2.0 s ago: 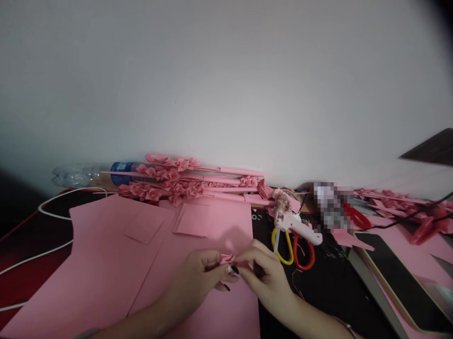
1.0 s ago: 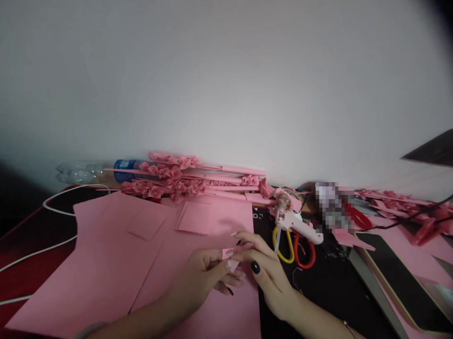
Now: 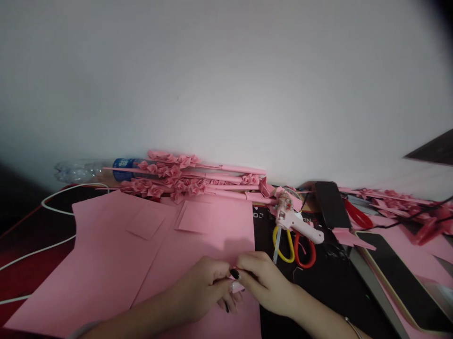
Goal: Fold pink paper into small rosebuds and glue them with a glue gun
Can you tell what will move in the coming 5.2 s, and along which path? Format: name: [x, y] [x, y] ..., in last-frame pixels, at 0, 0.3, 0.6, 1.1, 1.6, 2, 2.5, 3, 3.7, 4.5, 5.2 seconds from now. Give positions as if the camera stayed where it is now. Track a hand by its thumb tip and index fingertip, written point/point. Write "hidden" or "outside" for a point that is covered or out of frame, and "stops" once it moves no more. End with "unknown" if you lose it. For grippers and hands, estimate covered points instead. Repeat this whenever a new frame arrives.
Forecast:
small folded pink paper piece: [236, 282] [237, 284] [235, 265] [231, 274] [239, 258] [234, 256] [232, 253] [228, 249] [231, 253] stops
left hand: [242, 284]/[240, 297] [246, 287]/[240, 297] [240, 267]/[235, 282] [233, 288]/[223, 291] [234, 281]/[233, 280] [236, 262]/[241, 263] [234, 257]/[234, 270] [233, 251]/[231, 261] [239, 257]/[237, 264] [240, 258]/[233, 269] [237, 251]/[237, 266]
right hand: [234, 270]/[248, 287] [236, 270]/[250, 288] [253, 247]/[255, 263] [236, 279]/[237, 287] [243, 262]/[244, 276] [239, 264]/[237, 278] [241, 260]/[239, 277] [251, 251]/[244, 251] [244, 260]/[237, 258] [246, 265]/[234, 262] [249, 266]/[240, 265]

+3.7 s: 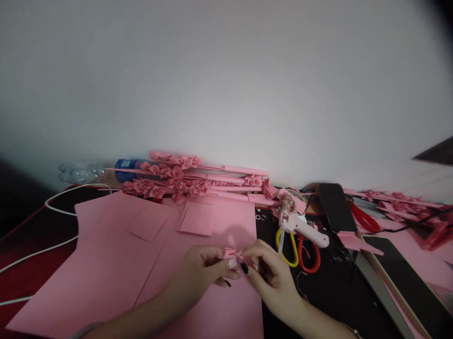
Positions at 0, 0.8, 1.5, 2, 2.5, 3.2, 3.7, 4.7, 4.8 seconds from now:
small folded pink paper piece: [233, 256] [233, 259] [233, 258] [238, 274] [238, 278] [234, 258] stops
left hand: [242, 261]/[239, 268] [242, 262]/[235, 274] [239, 255]/[240, 270] [243, 268]/[242, 289] [241, 274]/[240, 286] [230, 258]/[232, 264] [234, 258]/[237, 266] [228, 256]/[238, 263] [230, 256]/[239, 261]
right hand: [246, 264]/[240, 262] [249, 269]/[237, 266] [251, 270]/[243, 269] [242, 266]/[254, 286] [244, 272]/[254, 287] [246, 260]/[245, 257] [244, 258]/[244, 263] [241, 256]/[244, 262] [241, 255]/[244, 262]

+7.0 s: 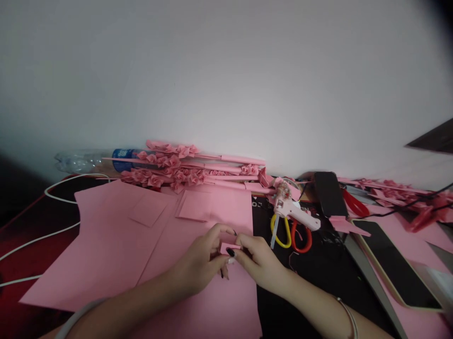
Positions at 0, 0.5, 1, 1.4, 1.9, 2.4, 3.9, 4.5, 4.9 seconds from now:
small folded pink paper piece: [229, 250] [229, 237] [228, 242] [230, 247] [228, 244] [225, 242] [230, 251] [232, 263] [234, 264]
left hand: [231, 259]/[235, 241] [234, 244]/[233, 239] [232, 239]/[234, 248] [231, 243]/[238, 252] [232, 238]/[236, 248] [231, 235]/[234, 243] [235, 254]/[227, 274] [233, 267]/[230, 283] [240, 265]/[234, 282]
right hand: [231, 250]/[241, 261] [241, 242]/[232, 223] [240, 245]/[230, 226] [240, 244]/[229, 240] [243, 243]/[229, 237] [239, 251]/[223, 237] [238, 251]/[225, 243] [230, 259]/[231, 259] [237, 255]/[228, 257]

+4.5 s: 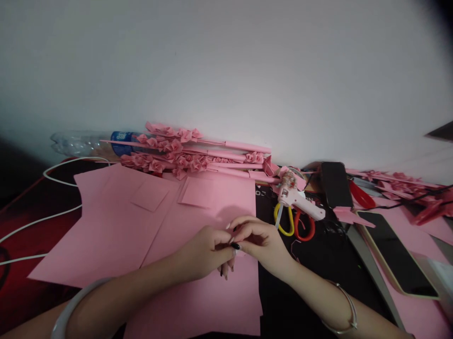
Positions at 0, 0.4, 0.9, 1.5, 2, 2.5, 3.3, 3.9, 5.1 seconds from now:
small folded pink paper piece: [236, 248] [238, 248] [237, 242] [239, 246] [233, 222] [232, 223] [231, 223] [233, 226] [238, 243]
left hand: [237, 251]/[233, 266] [243, 250]/[238, 265] [245, 244]/[237, 260] [242, 247]/[239, 264] [235, 225]/[236, 238] [235, 224]/[241, 233] [236, 226]/[239, 237] [237, 229]/[240, 239] [241, 245]/[234, 251]
right hand: [234, 243]/[235, 244] [241, 240]/[232, 242] [251, 241]/[230, 239] [238, 235]/[247, 249] [254, 219]/[245, 223] [251, 227]/[236, 218] [254, 236]/[231, 223] [257, 231]/[235, 228] [239, 232]/[249, 248]

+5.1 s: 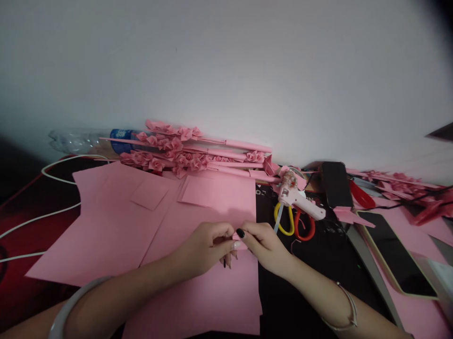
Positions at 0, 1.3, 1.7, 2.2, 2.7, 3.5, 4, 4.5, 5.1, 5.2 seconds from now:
small folded pink paper piece: [239, 242] [234, 233] [235, 234] [237, 233] [234, 227] [234, 229] [230, 228] [227, 227] [236, 245] [237, 246]
left hand: [241, 244]/[235, 251] [230, 225]/[220, 243] [231, 230]/[220, 246] [234, 229]/[232, 246] [236, 228]/[243, 235] [236, 224]/[244, 232] [235, 221]/[237, 235] [234, 224]/[238, 232] [234, 248]/[243, 258] [235, 249]/[242, 260]
right hand: [239, 232]/[249, 247] [241, 229]/[251, 247] [241, 242]/[245, 251] [239, 235]/[246, 249] [242, 228]/[245, 245] [247, 231]/[234, 221] [245, 239]/[231, 221] [244, 240]/[230, 220] [235, 241]/[249, 252] [236, 240]/[248, 255]

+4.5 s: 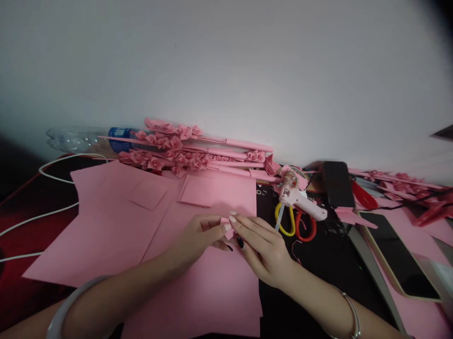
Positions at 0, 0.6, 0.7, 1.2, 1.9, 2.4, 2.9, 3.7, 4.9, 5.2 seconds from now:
small folded pink paper piece: [227, 228] [236, 246] [237, 247] [239, 243] [237, 242] [236, 239] [237, 243] [231, 227] [238, 247] [240, 247]
left hand: [234, 225]/[238, 233] [234, 249]/[243, 259] [235, 250]/[243, 261] [242, 246]/[237, 263] [243, 246]/[238, 262] [243, 242]/[237, 258] [243, 246]/[239, 260] [241, 227]/[236, 237] [237, 246]/[237, 260] [241, 248]/[241, 260]
right hand: [245, 241]/[230, 221] [236, 242]/[249, 253] [236, 241]/[249, 256] [243, 232]/[235, 233] [245, 240]/[232, 240] [250, 239]/[233, 234] [242, 233]/[247, 248] [252, 238]/[229, 219] [240, 238]/[249, 253] [241, 235]/[251, 252]

